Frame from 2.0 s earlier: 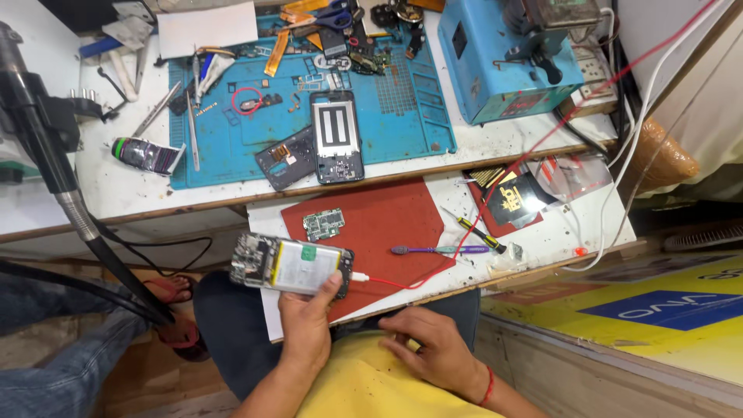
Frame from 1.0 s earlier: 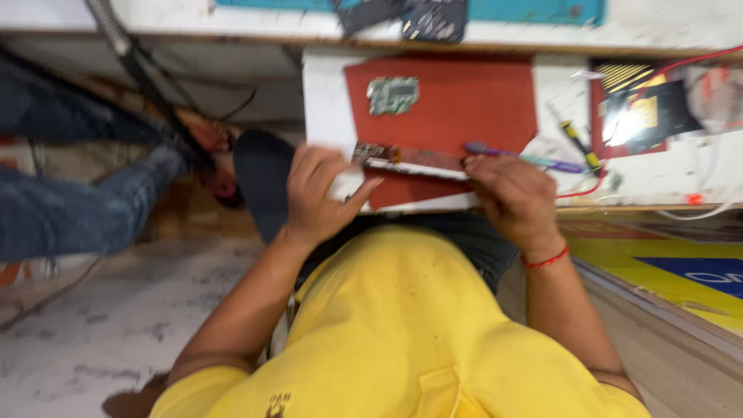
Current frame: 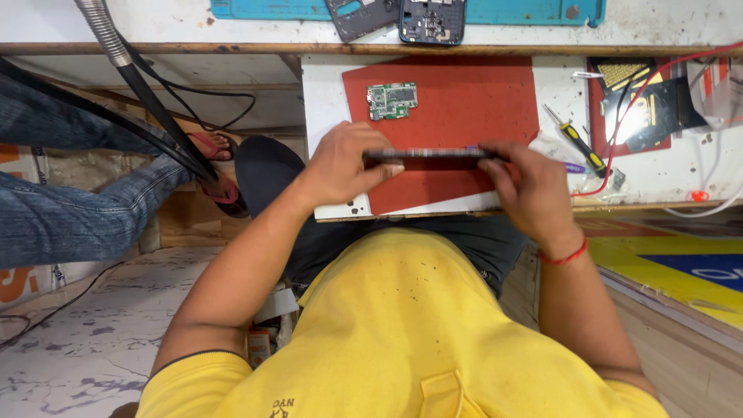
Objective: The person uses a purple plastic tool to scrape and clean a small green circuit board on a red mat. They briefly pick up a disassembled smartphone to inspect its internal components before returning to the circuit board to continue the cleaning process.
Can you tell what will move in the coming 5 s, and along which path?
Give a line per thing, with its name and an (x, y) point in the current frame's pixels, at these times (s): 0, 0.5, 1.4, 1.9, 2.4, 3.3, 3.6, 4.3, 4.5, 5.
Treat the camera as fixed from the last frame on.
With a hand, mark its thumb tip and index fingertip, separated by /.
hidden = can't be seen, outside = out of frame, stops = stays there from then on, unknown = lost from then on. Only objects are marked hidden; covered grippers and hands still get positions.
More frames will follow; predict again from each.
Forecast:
black smartphone with exposed battery: (430, 154) (432, 155) (426, 151) (437, 163) (436, 168) (434, 166) (425, 157) (440, 141) (484, 90) outside
left hand: (393, 173)/(393, 161) (401, 165)/(401, 152) (400, 157)/(399, 149) (398, 162)/(398, 156) (397, 168)/(398, 163) (398, 169)/(399, 161) (397, 165)/(396, 156) (408, 136)/(414, 125) (392, 79)/(406, 90) (395, 140)/(389, 139)
right hand: (483, 165)/(483, 149) (486, 157)/(491, 138) (478, 166)/(474, 150) (476, 170)/(474, 159) (475, 175)/(474, 167) (477, 176)/(476, 165) (479, 170)/(475, 158) (478, 178)/(466, 172) (509, 148)/(498, 137) (574, 16)/(560, 14)

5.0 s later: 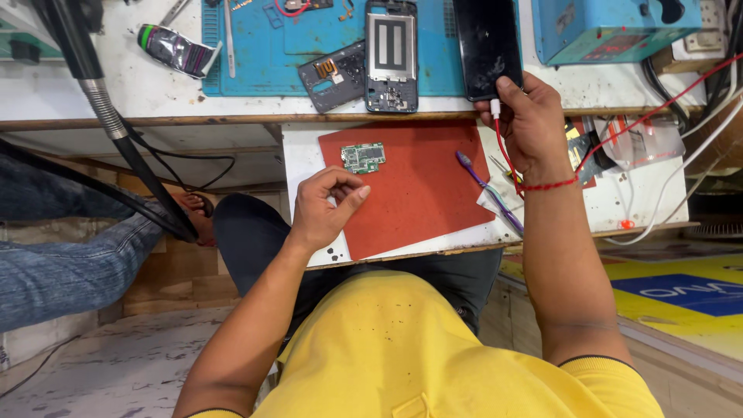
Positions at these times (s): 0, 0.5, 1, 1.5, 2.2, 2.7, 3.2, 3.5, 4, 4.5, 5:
black smartphone with exposed battery: (488, 44) (477, 37) (482, 46) (471, 62) stops
purple toothbrush: (489, 193) (489, 193) (489, 193) (455, 160) (381, 160) (379, 203) (374, 212) (370, 216) (364, 199) (384, 183) (392, 179)
small green circuit board: (363, 157) (363, 157) (363, 157) (360, 161) (374, 175) (374, 174) (376, 177) stops
left hand: (365, 190)/(360, 188) (365, 188)/(360, 187) (365, 188)/(361, 187) (353, 173)/(344, 148) (375, 196)/(362, 160) (381, 200)/(382, 185) (379, 203)/(375, 189) (371, 204)/(369, 186) (369, 206)/(350, 177) (368, 201)/(352, 173) (371, 208)/(354, 182)
right hand: (502, 80)/(492, 79) (500, 78)/(491, 73) (507, 93)/(520, 84) (473, 185)/(467, 163) (409, 186)/(398, 154) (399, 209)/(395, 195) (411, 234)/(394, 206) (404, 232)/(387, 211) (422, 227)/(390, 196) (422, 221)/(400, 192) (425, 214)/(400, 187)

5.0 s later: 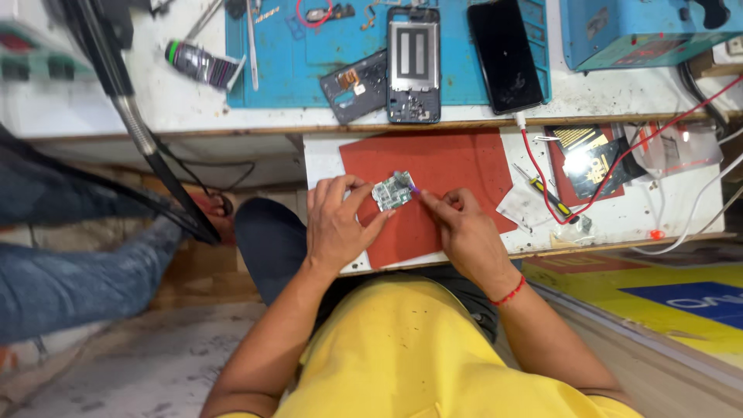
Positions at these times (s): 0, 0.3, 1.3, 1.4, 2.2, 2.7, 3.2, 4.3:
purple toothbrush: (416, 192) (417, 195) (399, 219) (414, 200) (413, 203) (404, 207) (396, 203) (412, 188)
small green circuit board: (394, 192) (393, 195) (395, 202) (393, 202) (391, 209) (391, 198) (391, 186) (390, 185)
left hand: (389, 216)/(374, 190) (389, 220)/(373, 192) (392, 225)/(376, 195) (391, 225)/(375, 195) (388, 231)/(375, 203) (385, 218)/(374, 187) (386, 208)/(374, 173) (384, 208)/(375, 171)
right hand: (442, 223)/(419, 196) (443, 232)/(417, 205) (444, 242)/(413, 215) (446, 235)/(418, 206) (436, 227)/(418, 210) (434, 232)/(409, 209) (437, 228)/(406, 198) (438, 223)/(415, 190)

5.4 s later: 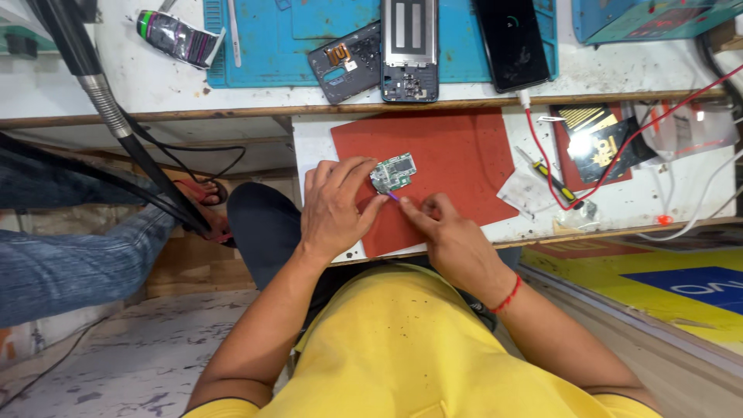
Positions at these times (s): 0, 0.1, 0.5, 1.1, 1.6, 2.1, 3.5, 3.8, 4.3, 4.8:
purple toothbrush: (394, 196) (414, 179) (404, 182) (417, 183) (399, 190) (425, 159) (417, 166) (391, 192) (401, 195) (409, 180)
right hand: (441, 224)/(408, 191) (442, 216)/(414, 184) (438, 212)/(413, 181) (452, 218)/(427, 183) (447, 210)/(415, 182) (459, 192)/(429, 164) (444, 210)/(413, 178) (435, 215)/(405, 185) (443, 220)/(414, 187) (445, 210)/(415, 174)

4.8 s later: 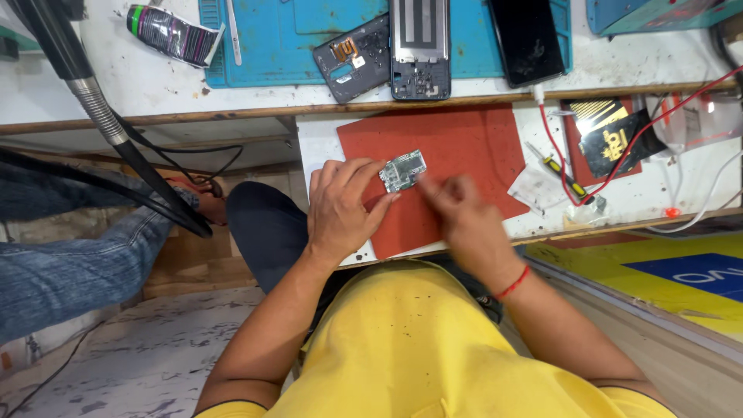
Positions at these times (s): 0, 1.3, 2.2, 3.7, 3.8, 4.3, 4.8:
purple toothbrush: (416, 179) (422, 169) (421, 159) (415, 178) (412, 181) (416, 163) (397, 166)
right hand: (453, 208)/(422, 173) (450, 211)/(421, 179) (454, 194)/(420, 168) (450, 208)/(420, 179) (451, 205)/(421, 176) (448, 196)/(417, 168) (439, 200)/(407, 172)

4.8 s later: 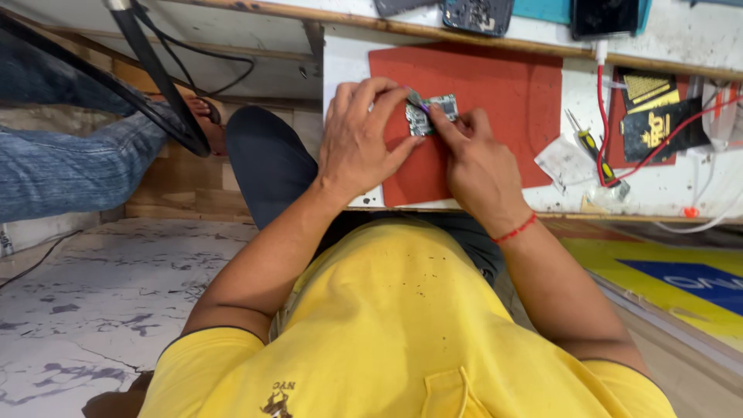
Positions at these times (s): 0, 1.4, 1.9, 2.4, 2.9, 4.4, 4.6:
purple toothbrush: (426, 108) (432, 130) (445, 123) (435, 126) (427, 139) (442, 120) (431, 124)
left hand: (415, 143)/(404, 93) (418, 139)/(407, 97) (419, 137)/(409, 98) (417, 142)/(407, 98) (419, 157)/(405, 117) (414, 140)/(404, 100) (415, 137)/(403, 97)
right hand: (463, 154)/(436, 116) (480, 164)/(452, 121) (482, 156)/(459, 114) (473, 165)/(447, 124) (467, 168)/(440, 131) (478, 155)/(453, 114) (476, 156)/(446, 116)

